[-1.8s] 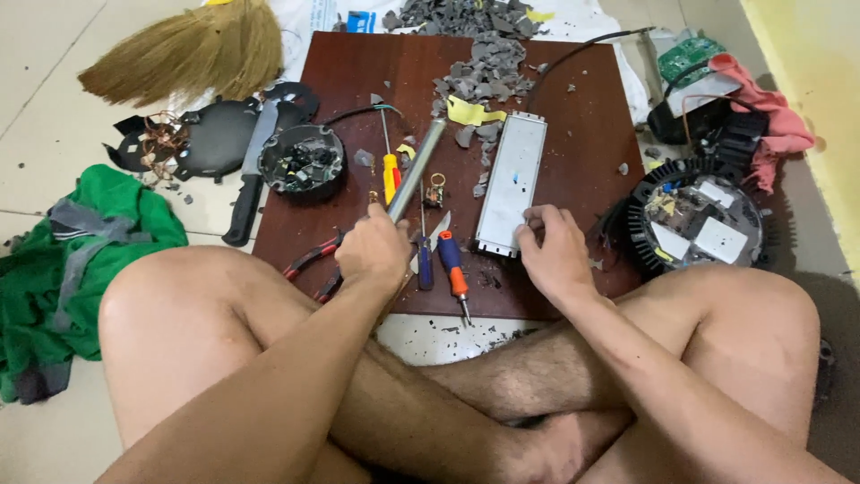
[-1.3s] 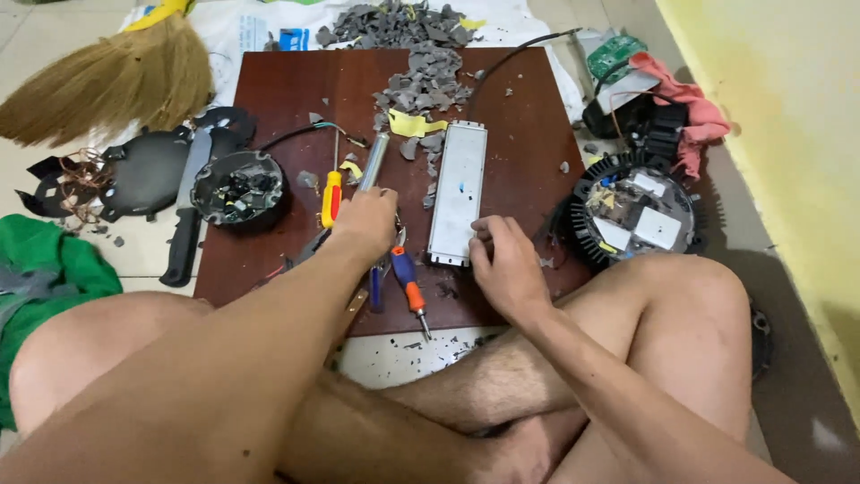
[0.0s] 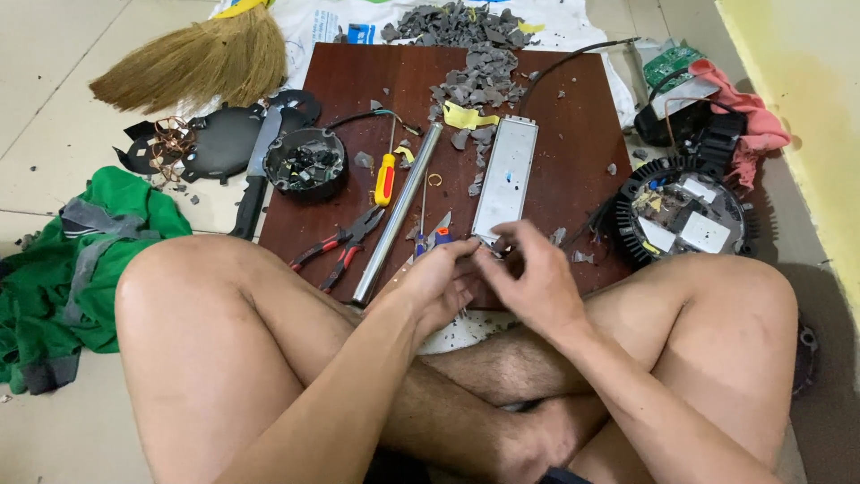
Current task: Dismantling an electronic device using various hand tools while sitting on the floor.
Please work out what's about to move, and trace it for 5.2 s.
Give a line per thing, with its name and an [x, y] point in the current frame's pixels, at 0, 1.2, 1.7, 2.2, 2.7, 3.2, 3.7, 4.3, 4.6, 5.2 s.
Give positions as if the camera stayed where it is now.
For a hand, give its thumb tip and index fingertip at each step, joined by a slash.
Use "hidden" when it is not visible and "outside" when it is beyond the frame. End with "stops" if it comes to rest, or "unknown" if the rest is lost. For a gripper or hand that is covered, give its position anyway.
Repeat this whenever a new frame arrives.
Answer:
small copper-wound coil: [481, 251] [484, 262] [472, 239] [478, 263] [475, 274] [473, 277] [475, 275] [484, 259] [480, 264] [474, 266]
left hand: [480, 240]/[477, 247] [489, 251]/[473, 248] [468, 228]/[457, 225] [475, 253]/[468, 253] [470, 260]/[470, 269] [471, 260]/[466, 269] [475, 261]/[470, 263] [483, 264]/[470, 259] [472, 253]/[476, 266] [494, 278]/[469, 261]
right hand: [481, 257]/[488, 234] [500, 251]/[483, 244] [531, 227]/[516, 218] [490, 263]/[485, 258] [492, 266]/[489, 268] [487, 278]/[475, 257] [476, 289]/[483, 264] [484, 272]/[480, 241] [496, 267]/[489, 250] [496, 271]/[492, 275]

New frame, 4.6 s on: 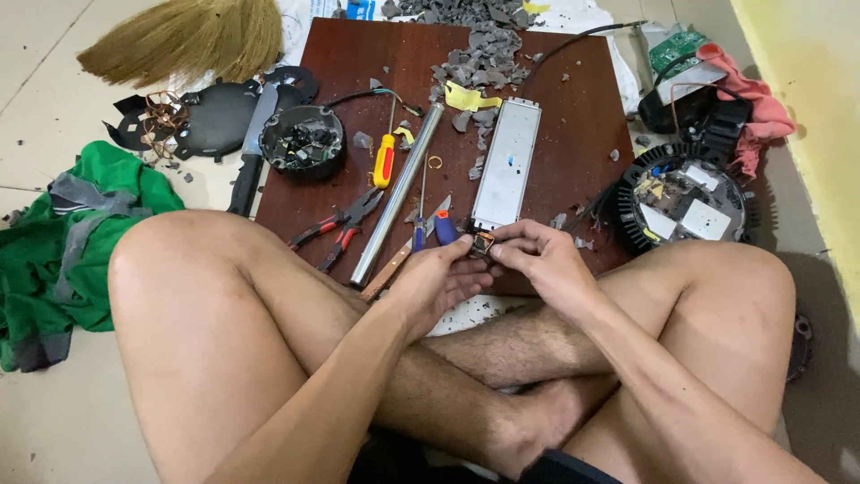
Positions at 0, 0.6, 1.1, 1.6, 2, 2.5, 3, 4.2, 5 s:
small copper-wound coil: [481, 246] [475, 249] [479, 262] [475, 278] [468, 246] [451, 255] [443, 239] [400, 218] [418, 221]
thin copper wire strand: hidden hidden hidden hidden hidden [512, 231] hidden [452, 223] [466, 215]
left hand: [473, 235]/[476, 249] [494, 261]/[469, 244] [473, 283]/[474, 249] [480, 297]/[473, 267] [487, 267]/[470, 239] [450, 282]/[441, 247] [445, 264]/[449, 224] [407, 217]/[389, 207] [427, 218]/[411, 208]
right hand: [497, 250]/[490, 233] [497, 254]/[492, 258] [503, 249]/[493, 261] [494, 259]/[487, 248] [526, 230]/[531, 219] [555, 213]/[569, 201] [470, 247]/[463, 234] [485, 234]/[486, 249] [532, 195]/[561, 148]

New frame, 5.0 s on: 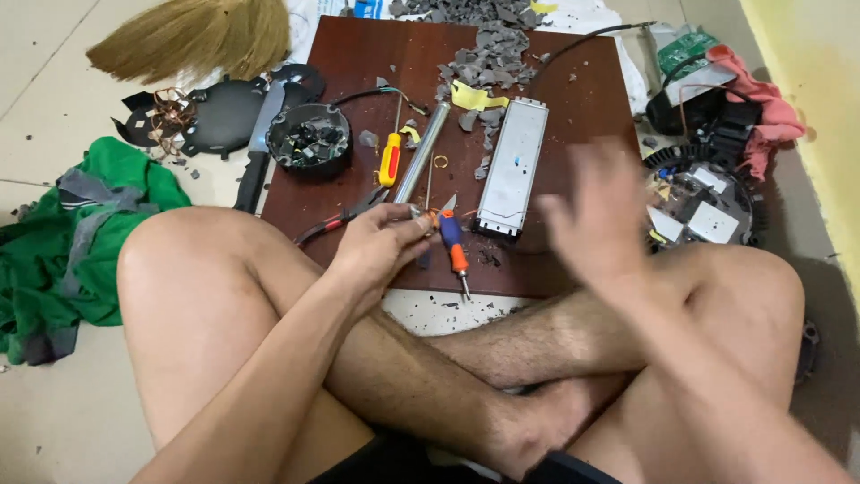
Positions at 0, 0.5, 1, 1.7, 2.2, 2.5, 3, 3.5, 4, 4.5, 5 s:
small copper-wound coil: [425, 221] [430, 226] [390, 201] [438, 232] [390, 202] [412, 207] [427, 229] [428, 223] [418, 200] [420, 207] [428, 219]
thin copper wire strand: [473, 215] [475, 235] [566, 175] [595, 204] [574, 187] [518, 222] [578, 234] [583, 219] [593, 215] [611, 212] [584, 231]
left hand: [434, 217]/[418, 207] [436, 224]/[422, 213] [396, 201]/[382, 191] [439, 244]/[436, 225] [387, 199]/[385, 196] [415, 200]/[413, 204] [430, 218]/[417, 217] [435, 238]/[430, 216] [410, 194]/[416, 198] [420, 200]/[401, 203] [443, 227]/[423, 213]
right hand: [540, 195]/[570, 148] [500, 232]/[499, 250] [704, 152]/[703, 173] [504, 218]/[501, 219] [690, 159]/[674, 182] [535, 180]/[547, 151] [452, 237]/[448, 262] [480, 200]/[465, 214] [492, 197]/[485, 216] [495, 198]/[515, 165] [439, 213]/[437, 226]

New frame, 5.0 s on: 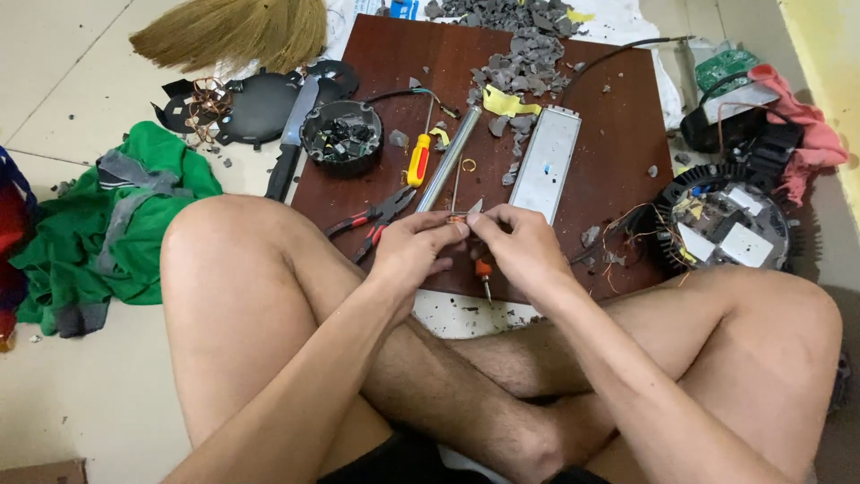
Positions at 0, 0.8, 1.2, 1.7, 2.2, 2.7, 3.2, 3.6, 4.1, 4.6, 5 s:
small copper-wound coil: [457, 222] [451, 229] [477, 245] [561, 242] [554, 236] [550, 239] [551, 239] [555, 235] [551, 236] [545, 237] [555, 231]
red and black pliers: [374, 219] [374, 219] [374, 219] [374, 219] [384, 217] [487, 227] [493, 238] [481, 228] [488, 237] [478, 236] [415, 206]
thin copper wire strand: [615, 245] [603, 241] [606, 236] [630, 228] stops
left hand: [472, 232]/[451, 216] [470, 245]/[450, 233] [482, 239]/[474, 247] [407, 230]/[384, 198] [371, 222]/[363, 231] [451, 246]/[456, 227] [461, 254]/[464, 240] [449, 246]/[454, 227] [454, 255]/[471, 224] [447, 251]/[450, 240] [402, 226]/[396, 215]
right hand: [469, 218]/[465, 230] [460, 226]/[462, 232] [485, 227]/[479, 230] [559, 244]/[551, 224] [558, 235]/[548, 223] [548, 237]/[539, 247] [549, 241]/[537, 250] [558, 239]/[544, 239] [550, 240]/[541, 247] [548, 244]/[534, 238] [563, 246]/[557, 230]

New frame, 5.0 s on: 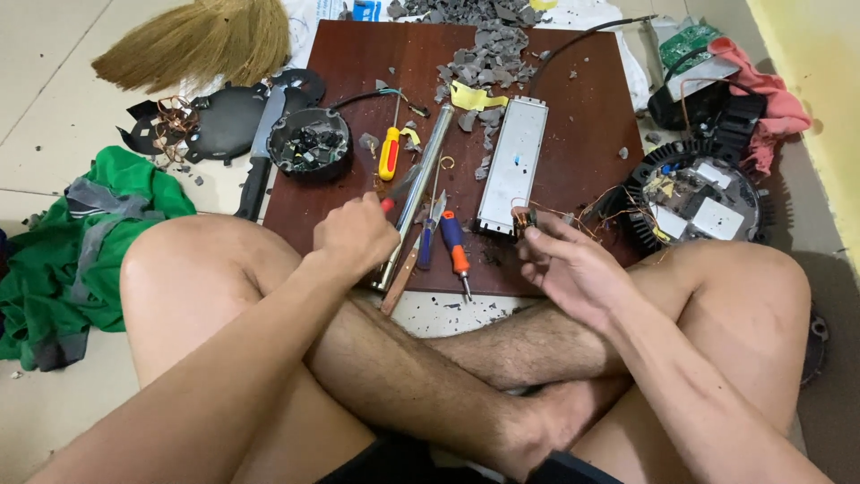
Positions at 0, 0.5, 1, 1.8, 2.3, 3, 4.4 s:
small copper-wound coil: [524, 221] [497, 245] [530, 232] [523, 245] [527, 245] [532, 215] [502, 242]
red and black pliers: [384, 207] [363, 234] stops
thin copper wire strand: [599, 212] [592, 219] [582, 234] [575, 212] [583, 207] [577, 198] [570, 207]
left hand: [376, 228]/[371, 218] [497, 226]/[494, 220] [516, 269]/[521, 267] [502, 269]/[502, 265] [500, 240]/[504, 243] [494, 232]/[490, 234] [494, 258]/[494, 226]
right hand: [532, 234]/[526, 219] [495, 251]/[491, 246] [539, 223]/[534, 230] [532, 229]/[529, 244] [530, 237]/[530, 251] [545, 213]/[541, 213] [509, 262]/[509, 266]

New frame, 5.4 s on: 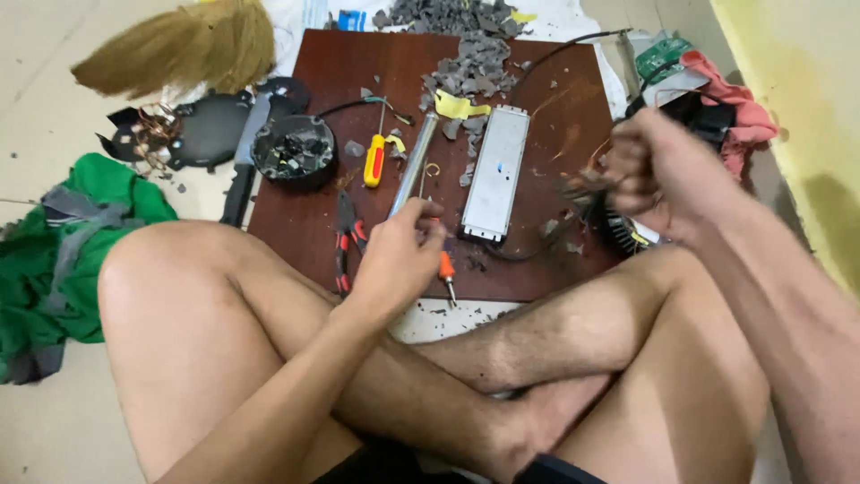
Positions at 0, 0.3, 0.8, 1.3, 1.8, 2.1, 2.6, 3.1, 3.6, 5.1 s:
small copper-wound coil: [586, 188] [510, 211] [465, 230] [471, 243] [465, 245] [459, 252] [407, 205] [445, 260] [443, 256] [433, 235]
thin copper wire strand: [571, 151] [570, 207] [563, 205] [562, 216] [538, 272] [528, 253] [531, 239] [553, 230] [577, 221] [574, 214]
left hand: [441, 229]/[444, 218] [499, 227]/[476, 198] [485, 234]/[465, 221] [462, 229]/[462, 228] [471, 241]/[459, 232] [467, 263]/[470, 244] [412, 213]/[410, 195] [449, 256]/[434, 246] [437, 243]/[439, 248] [433, 230]/[432, 235]
right hand: [613, 134]/[655, 150] [543, 194]/[553, 213] [506, 252]/[498, 238] [488, 241]/[494, 254] [496, 261]/[494, 288] [523, 223]/[540, 245] [551, 221]/[548, 234] [524, 212]/[516, 167] [460, 266]/[455, 270] [445, 232]/[463, 268]

